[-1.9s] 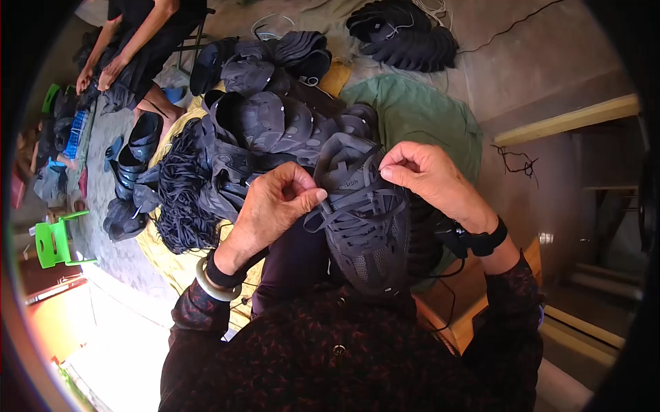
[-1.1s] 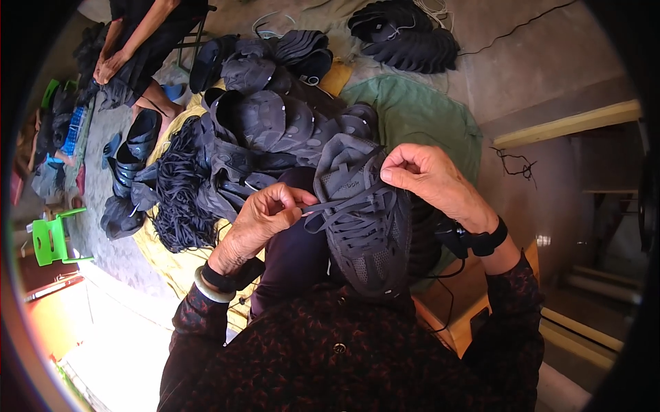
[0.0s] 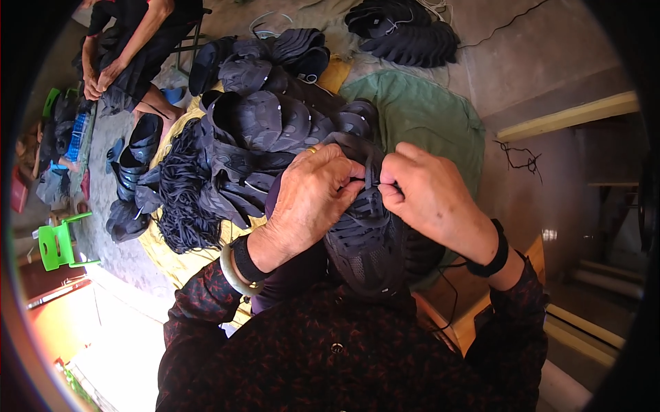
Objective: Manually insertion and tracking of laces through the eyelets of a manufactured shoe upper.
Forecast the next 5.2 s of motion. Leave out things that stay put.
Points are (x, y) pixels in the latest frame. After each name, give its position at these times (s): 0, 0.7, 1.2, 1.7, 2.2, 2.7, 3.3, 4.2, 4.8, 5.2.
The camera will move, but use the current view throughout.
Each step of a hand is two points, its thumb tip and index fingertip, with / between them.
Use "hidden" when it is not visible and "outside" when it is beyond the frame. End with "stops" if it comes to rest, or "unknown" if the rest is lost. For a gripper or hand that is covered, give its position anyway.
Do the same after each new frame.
dark grey shoe upper: (365, 218) (365, 219) (356, 212) (357, 211) (356, 213) (358, 212) (362, 216) (359, 237) (290, 247) (286, 248)
dark grey flat shoelace: (361, 214) (362, 216) (345, 207) (352, 206) (349, 209) (352, 210) (351, 209) (329, 241) (255, 253) (255, 255)
nested stack of grey shoe uppers: hidden hidden hidden hidden hidden hidden hidden (414, 234) (389, 245) (403, 238)
left hand: (354, 185)/(358, 174) (355, 188)/(358, 182) (291, 144)/(289, 139) (306, 147)/(306, 151) (304, 179)/(305, 189) (317, 197)/(310, 195) (313, 184)/(316, 162) (321, 195)/(325, 164) (242, 222)/(248, 198) (237, 222)/(246, 197)
right hand: (389, 187)/(394, 182) (374, 190)/(372, 160) (375, 187)/(369, 158) (383, 185)/(371, 156) (382, 183)/(370, 154) (378, 182)/(367, 158) (386, 146)/(384, 144) (406, 174)/(386, 170) (431, 182)/(411, 173) (446, 194)/(429, 169)

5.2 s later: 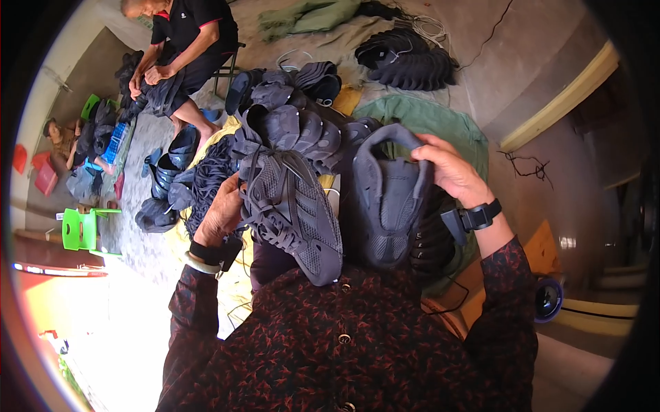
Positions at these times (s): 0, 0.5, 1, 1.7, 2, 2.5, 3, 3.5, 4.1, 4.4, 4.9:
dark grey shoe upper: (293, 213) (297, 204) (340, 199) hidden hidden hidden hidden hidden hidden hidden hidden
dark grey flat shoelace: (266, 216) (272, 210) (330, 203) hidden hidden hidden hidden hidden hidden hidden hidden
nested stack of grey shoe uppers: (390, 198) (457, 181) (496, 205) (370, 191) (366, 189) (358, 196) (360, 198) (353, 199) (355, 194) (358, 194) (346, 191)
left hand: (254, 181)/(264, 170) (255, 172)/(264, 161) (306, 162)/(310, 157) (330, 151)/(337, 156) (323, 148)/(336, 159) (323, 146)/(339, 159) (329, 156)/(336, 137) (325, 154)/(337, 140) (335, 145)/(337, 146) (333, 143)/(330, 142) (328, 148)/(327, 143)
right hand: (417, 150)/(406, 140) (499, 156)/(488, 134) (540, 187)/(523, 146) (413, 141)/(396, 125) (397, 137)/(388, 124) (382, 139)/(374, 129) (382, 134)/(374, 126) (337, 196)/(361, 141) (347, 185)/(360, 135) unknown

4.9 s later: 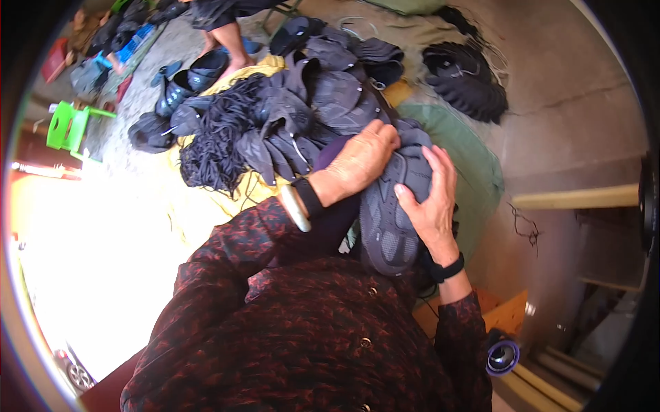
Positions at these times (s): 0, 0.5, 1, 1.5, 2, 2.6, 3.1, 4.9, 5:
nested stack of grey shoe uppers: (394, 201) (392, 205) (392, 195) (391, 178) (385, 171) (381, 180) (381, 169) (390, 192) (390, 193)
dark grey flat shoelace: hidden hidden hidden hidden (239, 171) (243, 145) (280, 174) (385, 218) (385, 219)
left hand: (392, 147)/(393, 142) (325, 156)/(326, 144) (232, 184)/(236, 185) (245, 163)/(243, 161) (237, 168)/(241, 170) (262, 158)/(269, 165) (361, 255)/(357, 248) (352, 206)/(357, 200) (357, 208)/(360, 201)
right hand: (399, 187)/(426, 150) (403, 189)/(428, 148) (426, 192)/(451, 158) (407, 203)/(416, 186) (401, 198)/(409, 180) (396, 194)/(397, 178) (382, 209)/(349, 225) (425, 215)/(422, 204) (419, 217)/(418, 206)

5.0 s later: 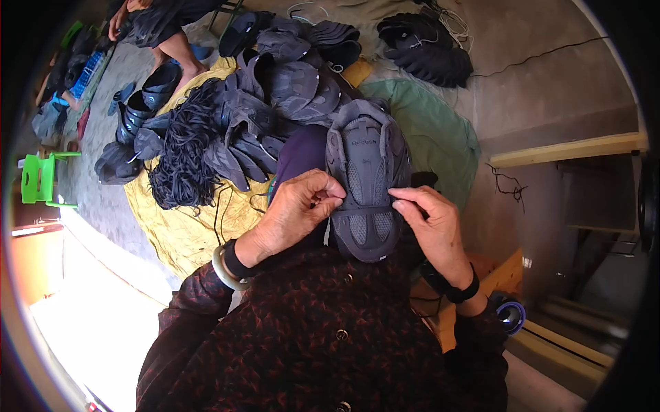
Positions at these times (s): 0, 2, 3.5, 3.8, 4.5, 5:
dark grey flat shoelace: (366, 210) (369, 203) (363, 202) (362, 200) (374, 199) (366, 204)
left hand: (335, 204)/(338, 197) (360, 199)/(346, 194) (122, 216)/(118, 224) (89, 236)/(84, 240) (65, 245)/(67, 254) (155, 161)/(155, 149)
right hand: (401, 203)/(398, 191) (381, 199)/(383, 196) (561, 181)/(555, 172) (598, 175)/(594, 157) unknown

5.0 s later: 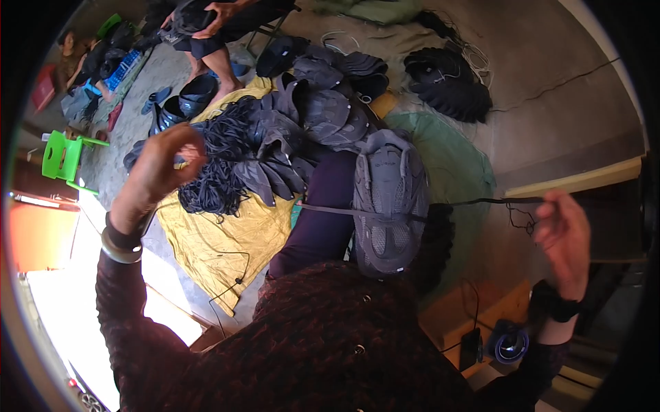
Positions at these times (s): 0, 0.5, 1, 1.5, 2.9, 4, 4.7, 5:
dark grey flat shoelace: (387, 216) (372, 217) (373, 211) (387, 200) (416, 191) (401, 157) (400, 136) (416, 157)
left hand: (197, 162)/(198, 151) (329, 211)/(330, 196) (346, 215)/(350, 202) (353, 184)/(360, 170) (334, 228)/(330, 250) outside/(471, 19) outside/(483, 4) outside/(540, 19)
right hand: (562, 199)/(548, 192) (394, 209)/(389, 206) (377, 207)/(350, 220) (393, 196)/(368, 205) (549, 113)/(543, 107) (388, 239)/(384, 230) (386, 241)/(367, 223) (389, 237)/(382, 228)

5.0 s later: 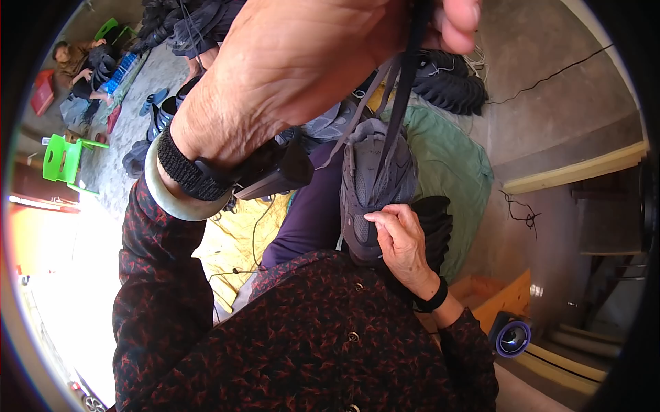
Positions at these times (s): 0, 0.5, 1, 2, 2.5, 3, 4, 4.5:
dark grey flat shoelace: (392, 134) (402, 136) (396, 130) (388, 211) (395, 215) (389, 222) (377, 214) (378, 213)
left hand: outside outside/(513, 14) outside (218, 182)/(218, 176) (341, 203)/(336, 198) (337, 166)/(341, 138) (339, 167)/(343, 150) (371, 180)/(373, 178)
right hand: (379, 224)/(371, 215) (370, 218)/(376, 197) (372, 206)/(375, 208) (538, 195)/(536, 198) (587, 234)/(585, 227) (592, 257)/(592, 250) (408, 201)/(403, 193) (399, 214)/(402, 216)

